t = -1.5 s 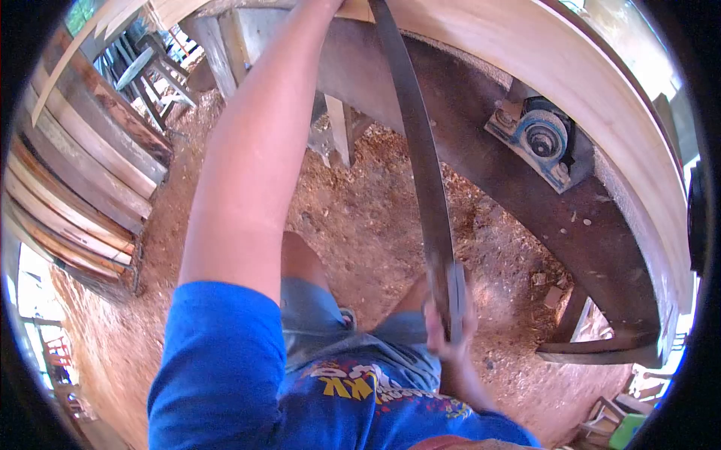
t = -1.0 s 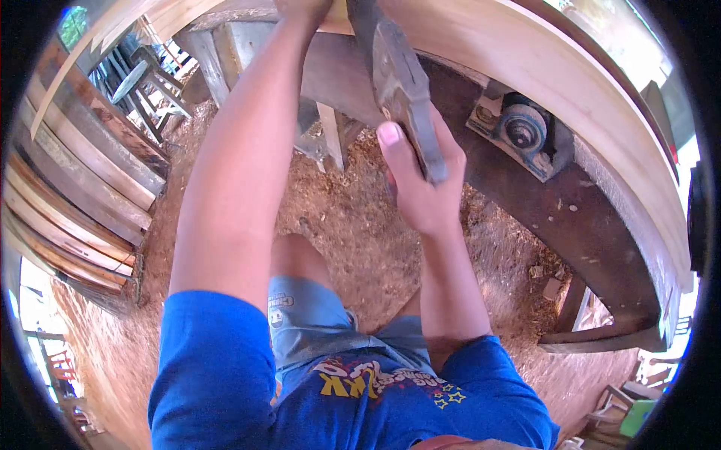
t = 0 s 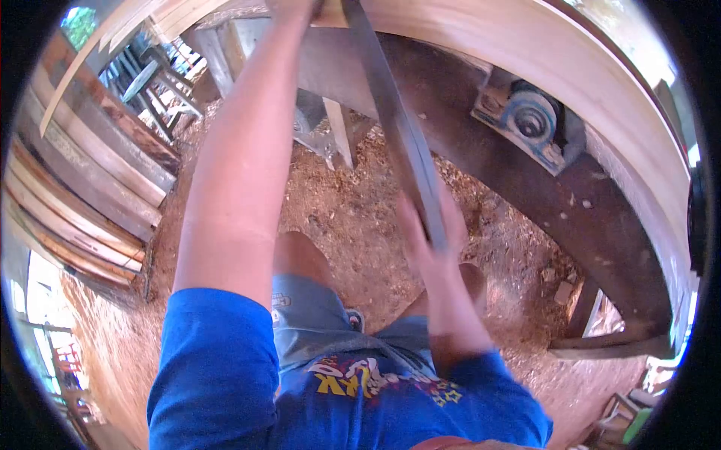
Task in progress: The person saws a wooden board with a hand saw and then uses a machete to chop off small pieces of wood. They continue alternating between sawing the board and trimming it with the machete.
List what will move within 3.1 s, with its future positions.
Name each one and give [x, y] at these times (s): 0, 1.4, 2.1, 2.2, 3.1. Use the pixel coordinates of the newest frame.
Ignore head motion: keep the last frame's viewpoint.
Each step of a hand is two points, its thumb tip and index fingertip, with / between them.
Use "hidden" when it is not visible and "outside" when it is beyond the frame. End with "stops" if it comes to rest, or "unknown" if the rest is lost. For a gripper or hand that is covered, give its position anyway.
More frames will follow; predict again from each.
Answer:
hand saw: [392, 118] [417, 172] [387, 69] [389, 75] [386, 120]
right hand: [406, 214]/[425, 169] [417, 300]/[436, 263] [388, 159]/[405, 121] [391, 170]/[408, 132] [397, 217]/[420, 174]

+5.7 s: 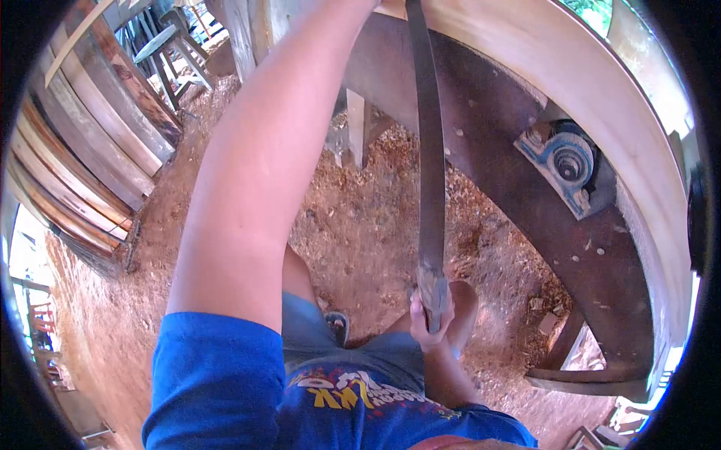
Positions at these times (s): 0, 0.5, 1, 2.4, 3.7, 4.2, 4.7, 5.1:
hand saw: hidden hidden [446, 20] [427, 121] [427, 15] [423, 161] [428, 137] [429, 50]
long pale wooden board: hidden hidden [594, 87] [605, 111] [598, 95] [595, 93] [607, 101] [610, 100]

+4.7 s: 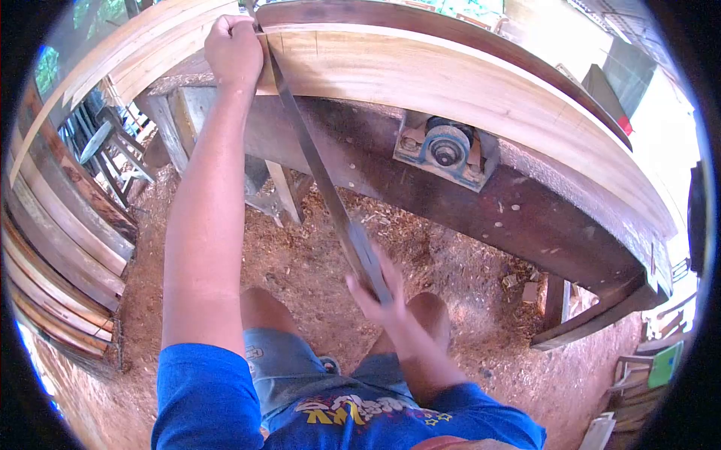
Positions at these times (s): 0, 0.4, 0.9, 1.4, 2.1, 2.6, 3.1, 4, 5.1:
hand saw: [323, 180] [298, 115] [435, 106] outside hidden hidden hidden hidden hidden
long pale wooden board: [467, 81] [466, 80] [382, 67] [531, 101] [598, 80] [600, 140] [660, 245] hidden [648, 321]
left hand: [243, 23]/[251, 23] [240, 27]/[250, 27] [237, 27]/[259, 25] [251, 33]/[259, 47] [267, 37]/[296, 47] [260, 107]/[308, 110] outside/[280, 388] unknown
right hand: [350, 282]/[366, 243] [313, 207]/[329, 168] [381, 268]/[386, 249] [650, 92]/[593, 66] unknown

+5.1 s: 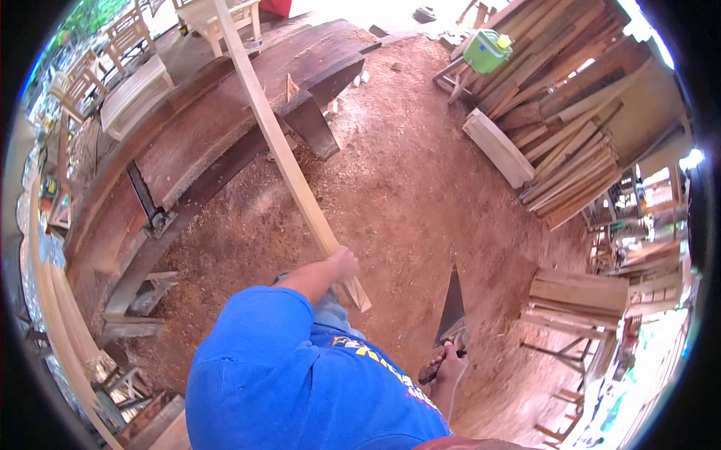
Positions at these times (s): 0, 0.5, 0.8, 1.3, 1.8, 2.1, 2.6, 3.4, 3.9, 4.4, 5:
hand saw: [452, 315] [476, 233] [494, 191] [497, 139] [478, 101] [471, 73] [462, 54] outside outside outside outside
long pale wooden board: [279, 146] [271, 136] [271, 135] [293, 132] [280, 135] [281, 134] [292, 109] [313, 25] [296, 22] [309, 16] [309, 19]
left hand: [343, 272]/[343, 270] [387, 234]/[386, 235] [403, 210]/[401, 212] [420, 159]/[419, 161] [421, 128]/[419, 129] [419, 112]/[417, 113] [410, 86]/[405, 85] [353, 23]/[349, 21] [333, 17]/[326, 15] [336, 20]/[323, 13] [332, 23]/[318, 15]
right hand: [449, 341]/[451, 342] [485, 258]/[485, 262] [504, 215]/[505, 218] [513, 152]/[516, 155] [494, 110]/[498, 113] [488, 81]/[491, 85] [474, 59]/[476, 61] [441, 4]/[440, 3] outside outside outside

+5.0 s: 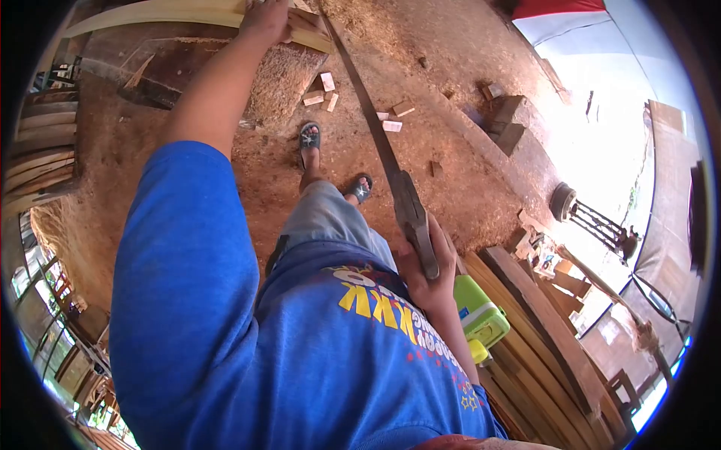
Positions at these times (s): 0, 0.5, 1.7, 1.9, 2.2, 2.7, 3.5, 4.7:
hand saw: [383, 152] [392, 169] [340, 37] [378, 142] [364, 115] [336, 45] [359, 82] [335, 35]
long pale wooden board: [191, 10] [190, 8] [197, 6] [203, 10] [206, 10] [201, 23] [209, 9] [206, 8]
left hand: [281, 29]/outside [286, 32]/outside [304, 42]/[304, 5] [302, 41]/[303, 6] [303, 28]/[301, 10] [300, 24]/[299, 9] [299, 37]/[301, 3] [301, 21]/[301, 7]
right hand: [403, 246]/[421, 207] [415, 282]/[435, 244] [347, 103]/[366, 75] [391, 226]/[412, 189] [374, 179]/[390, 150] [343, 94]/[348, 81] [365, 148]/[378, 124] [341, 86]/[351, 69]

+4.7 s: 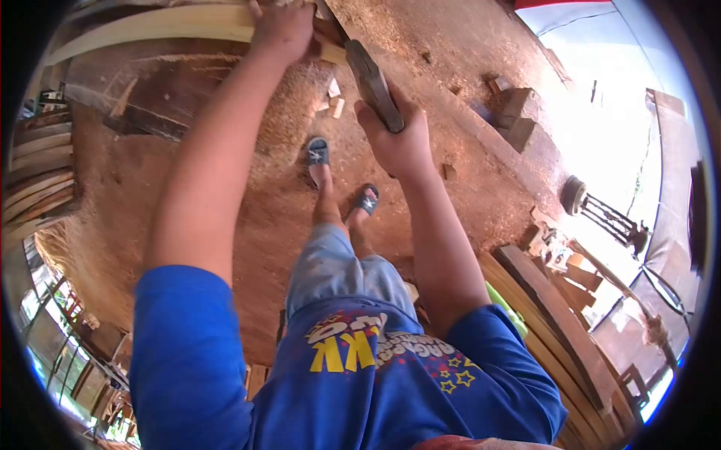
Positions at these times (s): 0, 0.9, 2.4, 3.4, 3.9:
hand saw: [354, 51] [366, 43] [449, 232] [418, 198] hidden
long pale wooden board: [186, 22] [159, 20] [191, 19] [325, 50] hidden
left hand: [304, 29]/[303, 11] [311, 3]/outside [299, 6]/[292, 5] [316, 4]/[305, 11] unknown
right hand: [366, 117]/[375, 93] [382, 133]/[399, 99] [456, 306]/[466, 268] [441, 294]/[453, 263] unknown

